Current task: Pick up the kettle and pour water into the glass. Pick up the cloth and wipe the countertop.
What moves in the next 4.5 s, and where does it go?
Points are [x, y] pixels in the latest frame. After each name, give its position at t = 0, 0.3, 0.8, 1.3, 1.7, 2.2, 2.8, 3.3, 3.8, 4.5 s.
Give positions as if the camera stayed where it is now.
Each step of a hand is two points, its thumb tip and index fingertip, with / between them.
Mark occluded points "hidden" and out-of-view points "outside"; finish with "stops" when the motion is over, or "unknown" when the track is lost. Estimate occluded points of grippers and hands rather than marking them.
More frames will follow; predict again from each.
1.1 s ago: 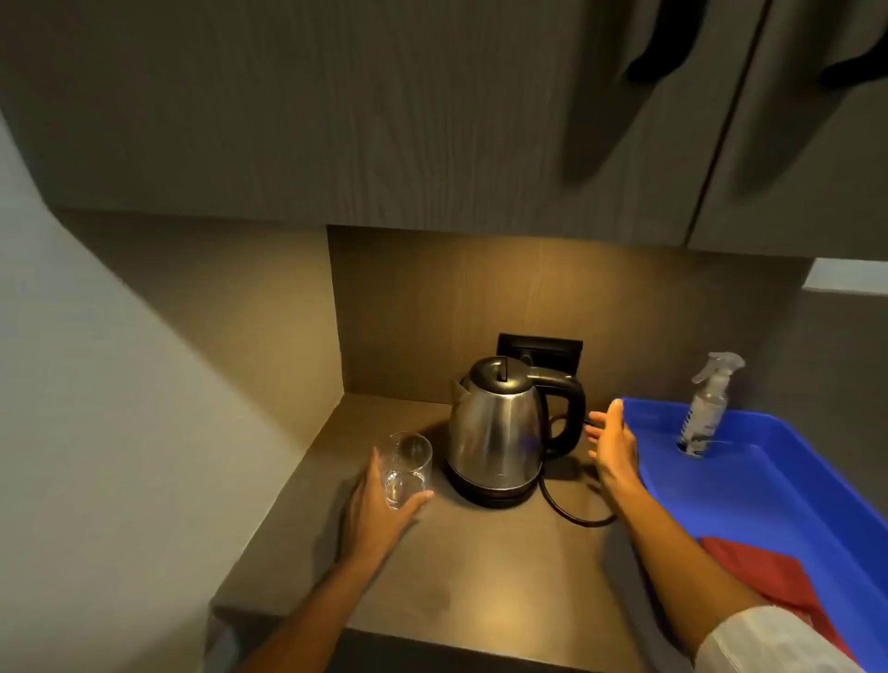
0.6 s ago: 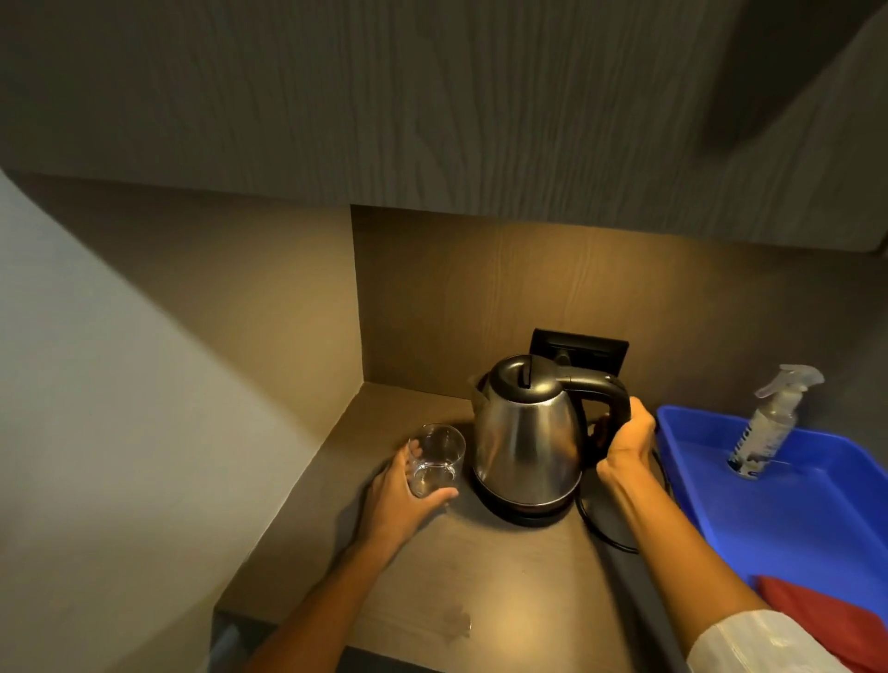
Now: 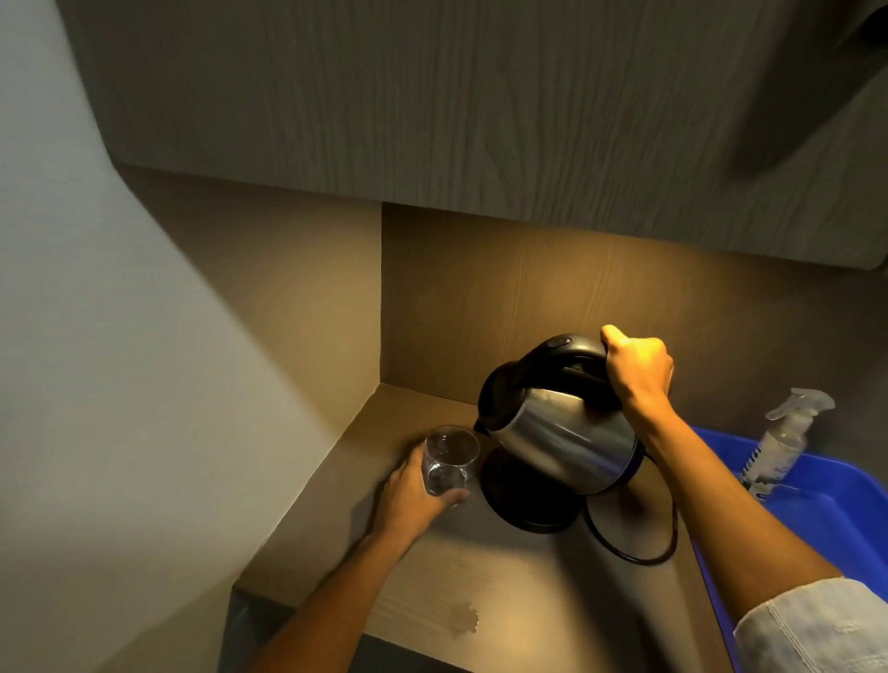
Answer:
stainless steel kettle: [562, 423] [562, 427] [554, 420] [554, 421] [559, 428] [551, 439] [544, 443] stops
red cloth: [842, 657] [842, 657] [842, 657] [842, 657] [842, 657] [842, 657] [842, 657] [842, 657] outside [627, 585]
left hand: [473, 491]/[428, 440] [473, 490]/[429, 443] [472, 492]/[434, 444] [473, 492]/[435, 443] [474, 490]/[428, 439] [472, 493]/[426, 440] [461, 490]/[420, 445] [699, 558]/[707, 549] [805, 600]/[811, 573] [591, 563]/[580, 525]
right hand: [608, 332]/[606, 366] [595, 331]/[601, 368] [575, 320]/[586, 357] [585, 322]/[591, 359] [633, 351]/[622, 376] [645, 418]/[634, 426] [644, 445]/[626, 448] [812, 581]/[786, 564] [856, 653]/[885, 651] [626, 549]/[636, 514]

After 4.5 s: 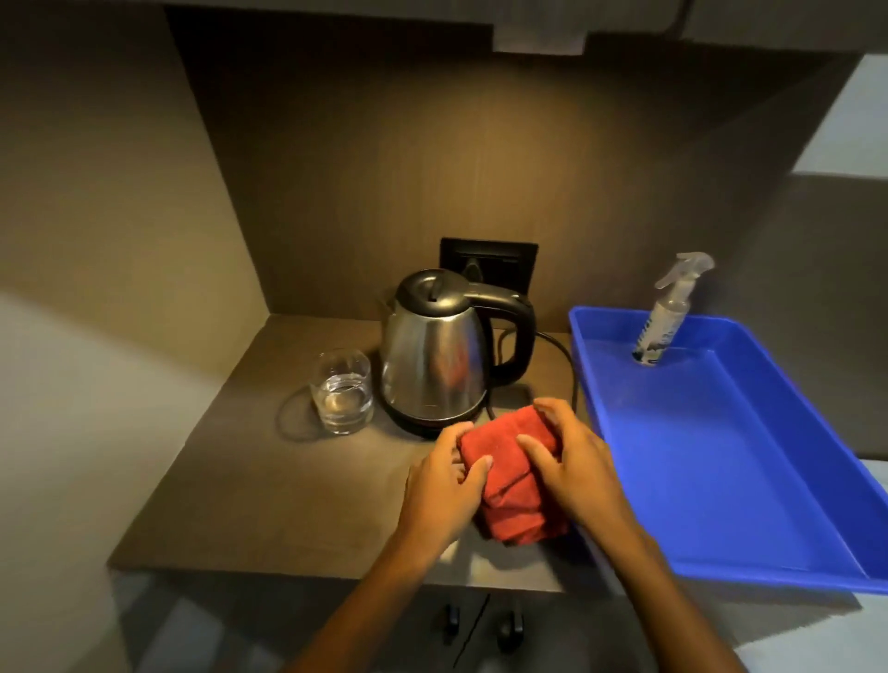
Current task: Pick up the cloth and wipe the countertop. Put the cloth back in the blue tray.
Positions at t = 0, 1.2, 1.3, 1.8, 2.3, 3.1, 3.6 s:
clear drinking glass: [343, 393] [310, 364] [297, 364] [238, 363] [310, 380] [331, 378] [331, 378]
red cloth: [516, 475] [358, 457] [351, 435] [296, 419] [387, 468] [404, 488] [650, 463]
left hand: [490, 458]/[479, 424] [338, 382]/[291, 341] [325, 382]/[276, 340] [268, 377]/[207, 332] [340, 395]/[286, 355] [369, 465]/[348, 417] [637, 448]/[629, 424]
right hand: [522, 438]/[532, 403] [331, 488]/[336, 436] [320, 458]/[330, 409] [259, 443]/[260, 402] [369, 496]/[369, 445] [400, 464]/[423, 454] [662, 418]/[688, 415]

